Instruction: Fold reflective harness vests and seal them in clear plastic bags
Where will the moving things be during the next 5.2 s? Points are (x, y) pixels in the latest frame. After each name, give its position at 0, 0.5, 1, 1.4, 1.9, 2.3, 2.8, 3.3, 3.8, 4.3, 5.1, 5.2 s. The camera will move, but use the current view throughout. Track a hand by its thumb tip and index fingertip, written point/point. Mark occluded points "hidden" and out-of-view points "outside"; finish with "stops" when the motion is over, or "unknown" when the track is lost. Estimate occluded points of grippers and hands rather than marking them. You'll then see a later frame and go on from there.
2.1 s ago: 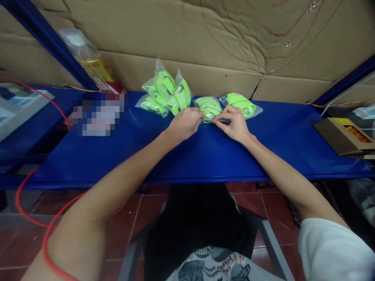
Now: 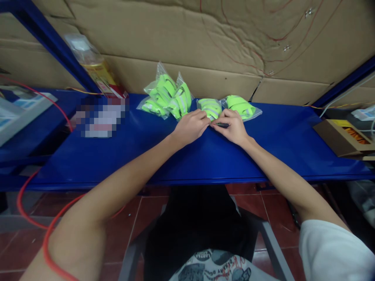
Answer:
clear plastic zip bag: (210, 109) (211, 109) (210, 110) (210, 109) (210, 109) (210, 110) (210, 109) (212, 108) (214, 113) (207, 113) (205, 104) (205, 103)
neon green reflective harness vest: (240, 107) (240, 107) (240, 107) (240, 107) (240, 107) (240, 107) (240, 107) (240, 107) (240, 107) (240, 107) (236, 105) (232, 103)
clear plastic zip bag: (241, 108) (241, 108) (241, 108) (241, 108) (241, 108) (241, 108) (241, 108) (241, 108) (241, 108) (241, 108) (235, 104) (232, 102)
left hand: (207, 123)/(207, 125) (205, 121)/(207, 122) (206, 120)/(206, 122) (210, 122)/(209, 124) (212, 124)/(211, 124) (212, 122)/(210, 123) (192, 118)/(199, 119) (197, 113)/(202, 114) (212, 123)/(202, 105) (211, 129)/(210, 124) (208, 123)/(209, 110) (208, 124)/(209, 107)
right hand: (211, 125)/(210, 124) (214, 123)/(212, 124) (213, 122)/(215, 123) (213, 124)/(214, 127) (215, 125)/(215, 128) (214, 123)/(216, 128) (221, 116)/(224, 120) (220, 126)/(217, 103) (223, 109)/(228, 92) (217, 122)/(214, 123) (231, 115)/(235, 103) (235, 101)/(236, 101)

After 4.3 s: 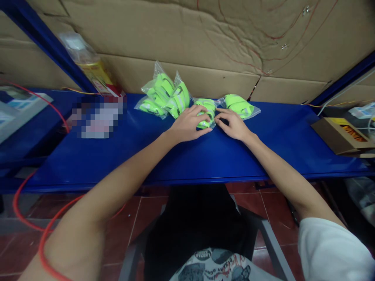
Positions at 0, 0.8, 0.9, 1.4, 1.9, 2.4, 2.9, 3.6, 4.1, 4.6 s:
neon green reflective harness vest: (205, 112) (203, 103) (203, 103) stops
clear plastic zip bag: (205, 112) (203, 103) (203, 103) (204, 99) stops
neon green reflective harness vest: (239, 106) (235, 104) (231, 102) (219, 103) (214, 113) (221, 115) (222, 110) (221, 111) (219, 110) (215, 112)
clear plastic zip bag: (240, 107) (233, 104) (230, 101) (220, 104) (215, 113) (223, 114) (224, 111) (222, 113) (220, 112) (216, 112)
left hand: (210, 129)/(208, 123) (206, 123)/(208, 109) (207, 123)/(208, 106) (213, 121)/(208, 122) (201, 116)/(205, 110) (210, 120)/(214, 114) (214, 121)/(210, 119) (216, 124)/(211, 123) (209, 127)/(209, 127) (199, 119)/(194, 119)
right hand: (216, 121)/(212, 123) (230, 114)/(233, 102) (233, 100)/(235, 100) (214, 114)/(215, 118) (212, 125)/(216, 108) (216, 115)/(224, 94) (211, 123)/(220, 130) (214, 120)/(214, 126) (216, 126)/(219, 127) (226, 113)/(229, 119)

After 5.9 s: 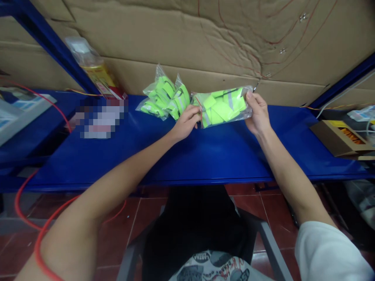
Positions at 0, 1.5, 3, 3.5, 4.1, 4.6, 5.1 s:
neon green reflective harness vest: hidden (203, 104) (213, 107) (216, 108) (208, 107) stops
clear plastic zip bag: hidden (203, 103) (214, 109) (216, 109) (207, 107) (207, 110) (210, 110)
clear plastic zip bag: (223, 107) (258, 107) (273, 107) stops
left hand: (202, 116)/(203, 119) (204, 120)/(200, 119) (193, 98)/(191, 106) (211, 117)/(205, 114) (211, 123)/(208, 123) (211, 126)/(209, 124) (202, 108)/(197, 110)
right hand: (247, 94)/(240, 98) (271, 102)/(280, 99) (236, 99)/(225, 104) (219, 115)/(227, 105) (209, 125)/(211, 125) (212, 127)/(213, 126) (221, 121)/(229, 122)

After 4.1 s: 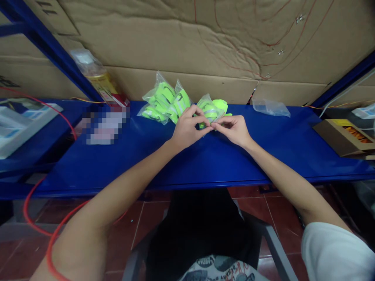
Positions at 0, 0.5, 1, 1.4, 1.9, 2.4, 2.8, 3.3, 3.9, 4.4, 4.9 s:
neon green reflective harness vest: (207, 110) (208, 111) (210, 112) (211, 113) (208, 116) (211, 116) (212, 108) (217, 108) (211, 121) stops
clear plastic zip bag: (207, 110) (207, 112) (210, 112) (211, 114) (209, 117) (212, 117) (208, 105) (149, 55) (274, 68) (265, 104) (262, 112)
neon green reflective harness vest: (180, 105) (180, 105) (180, 105) (180, 105) (180, 105) (180, 105) (180, 105) (180, 105) (182, 105) (186, 92) (196, 105)
clear plastic zip bag: (180, 101) (180, 101) (180, 101) (180, 101) (180, 101) (180, 101) (180, 101) (180, 101) (181, 102) (188, 87) (197, 101)
left hand: (212, 126)/(208, 126) (212, 128)/(210, 126) (202, 111)/(197, 113) (208, 115)/(205, 116) (199, 114)/(195, 101) (193, 105)/(190, 97) (181, 91)/(179, 108) (149, 85)/(157, 73) (205, 121)/(203, 97) (187, 99)/(182, 88) (192, 107)/(191, 97)
right hand: (210, 128)/(211, 127) (212, 130)/(213, 129) (221, 123)/(229, 124) (224, 118)/(217, 110) (210, 121)/(217, 115) (216, 122)/(218, 118) (236, 100)/(233, 100) (223, 114)/(224, 102) (263, 87)/(254, 94) (249, 99)/(250, 96) (212, 132)/(211, 131)

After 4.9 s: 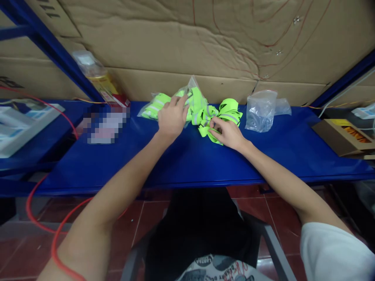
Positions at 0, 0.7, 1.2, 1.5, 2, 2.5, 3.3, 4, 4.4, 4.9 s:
neon green reflective harness vest: (195, 105) (223, 100) (215, 105) (212, 107) (213, 106) (214, 106) (217, 109) (209, 107) (212, 107) (224, 93)
clear plastic zip bag: (195, 101) (226, 94) (215, 104) (212, 107) (213, 106) (214, 106) (217, 109) (213, 108) (209, 107) (160, 61)
left hand: (190, 107)/(189, 97) (204, 116)/(207, 101) (208, 118)/(203, 112) (209, 118)/(197, 120) (212, 123)/(210, 124) (212, 124)/(210, 128) (210, 121)/(208, 125) (196, 104)/(190, 104) (193, 98)/(186, 109) (154, 85)/(157, 85)
right hand: (211, 132)/(210, 131) (223, 116)/(214, 122) (211, 129)/(217, 98) (211, 122)/(217, 110) (210, 126)/(213, 126) (212, 124)/(217, 129) (223, 116)/(223, 109) (224, 112)/(219, 107) (223, 116)/(225, 115) (224, 112)/(229, 96)

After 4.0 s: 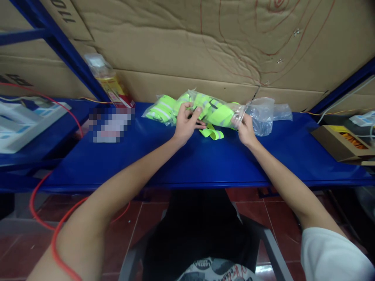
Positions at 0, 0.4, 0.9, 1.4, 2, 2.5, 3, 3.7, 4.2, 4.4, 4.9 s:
neon green reflective harness vest: (213, 110) (216, 111) (228, 97) (222, 99) stops
clear plastic zip bag: (217, 111) (213, 110) (169, 66) (222, 99) (256, 85) stops
neon green reflective harness vest: (182, 102) (182, 102) (182, 102) (182, 102) (182, 104) (194, 90) (216, 113) (200, 112) stops
clear plastic zip bag: (183, 101) (183, 101) (183, 101) (183, 101) (182, 102) (196, 85) (220, 108) (200, 113) stops
left hand: (200, 107)/(194, 106) (198, 101)/(190, 111) (161, 88)/(164, 88) (217, 137)/(226, 129) (188, 107)/(179, 99) (180, 94)/(185, 90) (196, 102)/(203, 110) (215, 124)/(208, 127) (213, 125)/(212, 126) stops
right hand: (227, 116)/(222, 110) (225, 119)/(227, 119) (227, 115)/(231, 100) (221, 128)/(219, 114) (228, 113)/(229, 107) (212, 130)/(211, 118) unknown

